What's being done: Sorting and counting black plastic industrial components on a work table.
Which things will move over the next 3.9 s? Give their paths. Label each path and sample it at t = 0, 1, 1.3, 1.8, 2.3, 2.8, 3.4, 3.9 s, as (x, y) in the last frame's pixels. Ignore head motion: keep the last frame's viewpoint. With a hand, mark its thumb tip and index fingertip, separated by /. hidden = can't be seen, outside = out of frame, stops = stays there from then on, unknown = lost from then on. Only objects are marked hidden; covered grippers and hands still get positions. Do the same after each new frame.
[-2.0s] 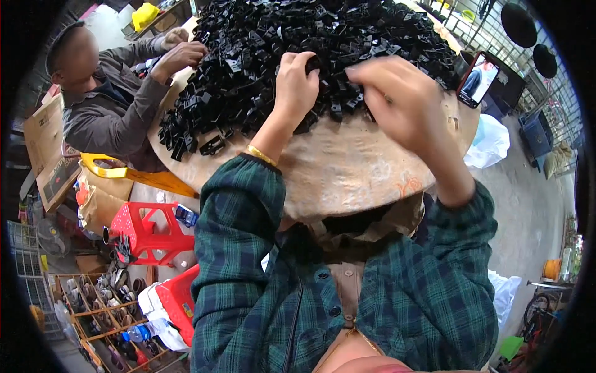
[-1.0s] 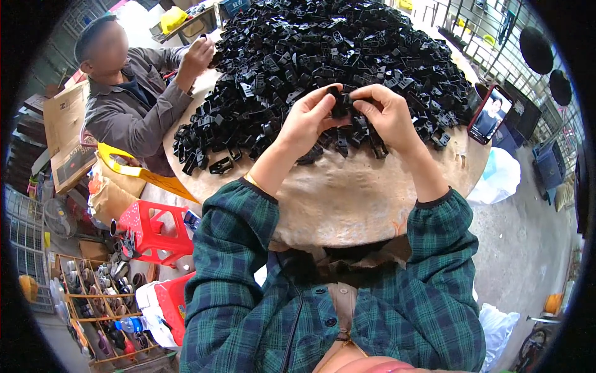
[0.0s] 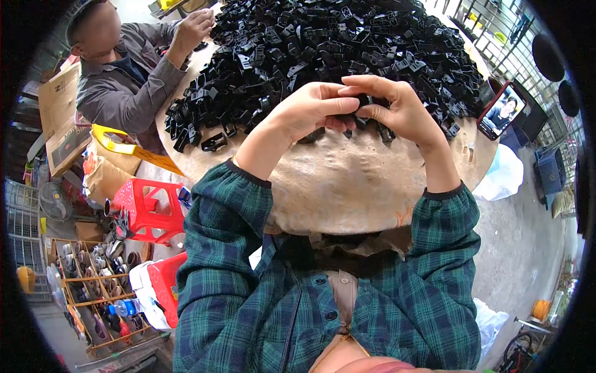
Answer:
black plastic clip: (364, 101) (371, 182) stops
black plastic clip: hidden hidden (356, 111) (346, 83) (335, 79) (342, 83) (365, 169) (365, 169)
left hand: (357, 100)/(363, 98) (343, 131)/(349, 124) (353, 122)/(352, 109) (348, 84)/(349, 81) (335, 88)/(341, 76) (335, 72)/(340, 64) (367, 148)/(363, 131) (348, 111)/(350, 98)
right hand: (363, 114)/(347, 80) (379, 71)/(377, 60) (362, 68)/(362, 60) (376, 59)/(375, 38) (351, 87)/(351, 71) (351, 88)/(348, 65) (391, 77)/(385, 64) (374, 59)/(381, 52)

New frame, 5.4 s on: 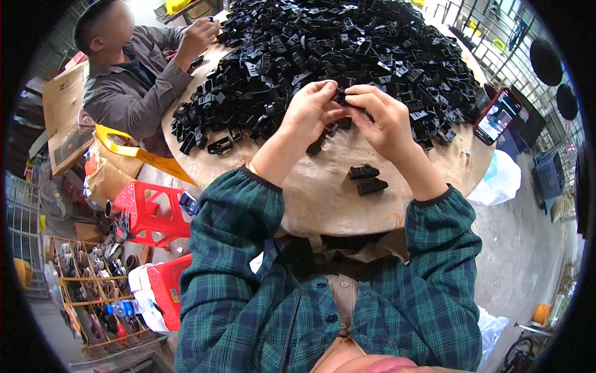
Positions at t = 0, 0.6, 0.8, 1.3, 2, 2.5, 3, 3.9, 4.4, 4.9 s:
black plastic clip: (339, 97) (351, 99) (347, 111) (357, 106) (384, 174) stops
black plastic clip: hidden hidden hidden hidden hidden (354, 109) (342, 85) (361, 103) hidden hidden
left hand: (331, 87)/(338, 84) (337, 83)/(351, 85) (338, 94)/(348, 104) (340, 92)/(354, 102) (364, 178)/(374, 156) (358, 120)/(358, 99) (341, 87)/(347, 83) (358, 113)/(363, 102) (331, 115)/(334, 98) (331, 104)/(342, 109)
right hand: (352, 108)/(352, 99) (361, 99)/(355, 79) (355, 118)/(342, 100) (364, 113)/(350, 86) (375, 91)/(375, 83) (367, 62)/(364, 42) (356, 67)/(356, 59) (372, 106)/(374, 87) (378, 143)/(388, 135) (388, 160)/(392, 146)

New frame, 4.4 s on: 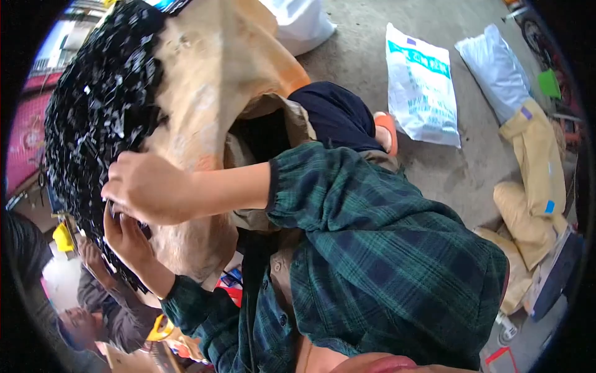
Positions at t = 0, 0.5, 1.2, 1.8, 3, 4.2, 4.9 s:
black plastic clip: hidden hidden (129, 186) (142, 212) (148, 214) (152, 215) (157, 218)
left hand: (121, 211)/(113, 198) (103, 234)/(109, 217) (137, 201)/(125, 191) (155, 191)/(145, 178) (164, 193)/(151, 178) (167, 189)/(158, 176) (134, 176)/(114, 185)
right hand: (119, 212)/(115, 197) (121, 225)/(113, 214) (380, 104)/(380, 99) (341, 94)/(336, 96) (376, 99)/(376, 102) (378, 89)/(380, 90) (98, 168)/(90, 162)

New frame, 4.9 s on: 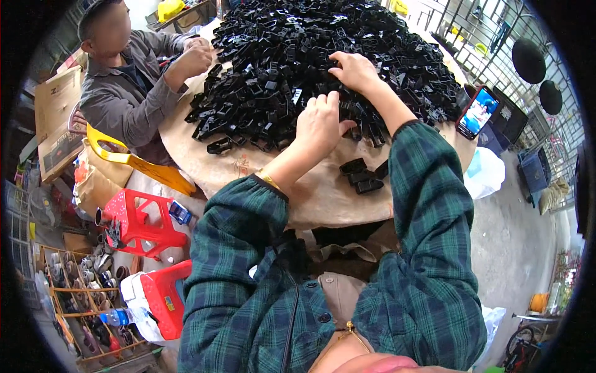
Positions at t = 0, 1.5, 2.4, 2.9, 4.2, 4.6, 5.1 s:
black plastic clip: hidden (346, 95) (340, 100) (360, 162) (353, 162) stops
left hand: (351, 123)/(337, 100) (344, 106)/(344, 88) (346, 102)/(349, 94) (373, 154)/(358, 153) (340, 101)/(341, 87) (338, 97)/(341, 86) (348, 112)/(344, 95)
right hand: (331, 70)/(332, 59) (360, 88)/(356, 93) (351, 111)/(347, 103) (340, 72)/(344, 65) (353, 103)/(348, 88) (352, 101)/(348, 86) (401, 66)/(398, 59)

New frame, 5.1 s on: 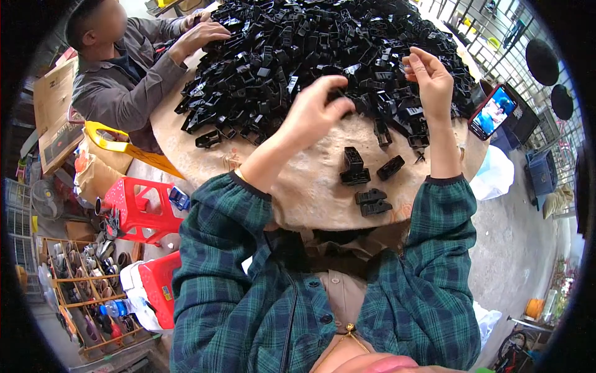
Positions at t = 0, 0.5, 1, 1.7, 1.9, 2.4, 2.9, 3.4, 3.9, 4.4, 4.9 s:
black plastic clip: (337, 94) (371, 156) stops
black plastic clip: hidden hidden (305, 68) (320, 66) (323, 72) (337, 80) (351, 82) (355, 84) (340, 85) (349, 117) (356, 145)
left hand: (350, 105)/(346, 85) (353, 111)/(359, 97) (314, 67)/(311, 62) (314, 71)/(321, 62) (325, 76)/(327, 68) (336, 83)/(341, 77) (347, 98)/(344, 76) (345, 95)/(348, 75) (343, 90)/(344, 76) (371, 151)/(368, 147) (350, 117)/(359, 103)
right hand: (411, 56)/(408, 48) (370, 102)/(365, 89) (374, 105)/(366, 90) (381, 100)/(379, 87) (377, 99)/(376, 87) (356, 88)/(353, 78) (354, 99)/(350, 83) (358, 100)/(359, 90) (348, 101)/(354, 85) (374, 85)/(372, 81) (369, 88)/(371, 78)

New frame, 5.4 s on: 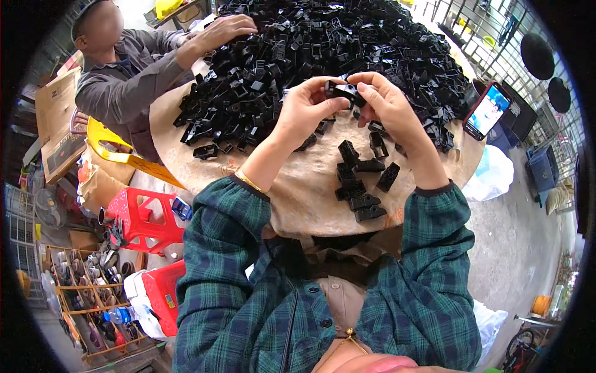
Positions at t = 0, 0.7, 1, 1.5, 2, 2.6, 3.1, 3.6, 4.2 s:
black plastic clip: (341, 90) (342, 88) (340, 91) (331, 94) (377, 165) stops
black plastic clip: hidden hidden hidden hidden (370, 99) (393, 68) (390, 69) (366, 81) (357, 87)
left hand: (347, 102)/(344, 88) (337, 96)/(337, 81) (337, 97)/(339, 84) (344, 102)/(340, 80) (366, 141)/(364, 137) (359, 92)/(357, 86) (363, 79)/(359, 68) (355, 67)/(362, 74) (357, 96)/(349, 82)
right hand: (359, 86)/(348, 81) (352, 97)/(349, 83) (352, 103)/(350, 88) (383, 79)/(378, 70) (374, 102)/(371, 92) (402, 71)/(396, 58) (400, 71)/(394, 59) (381, 80)/(372, 72) (368, 92)/(359, 84)

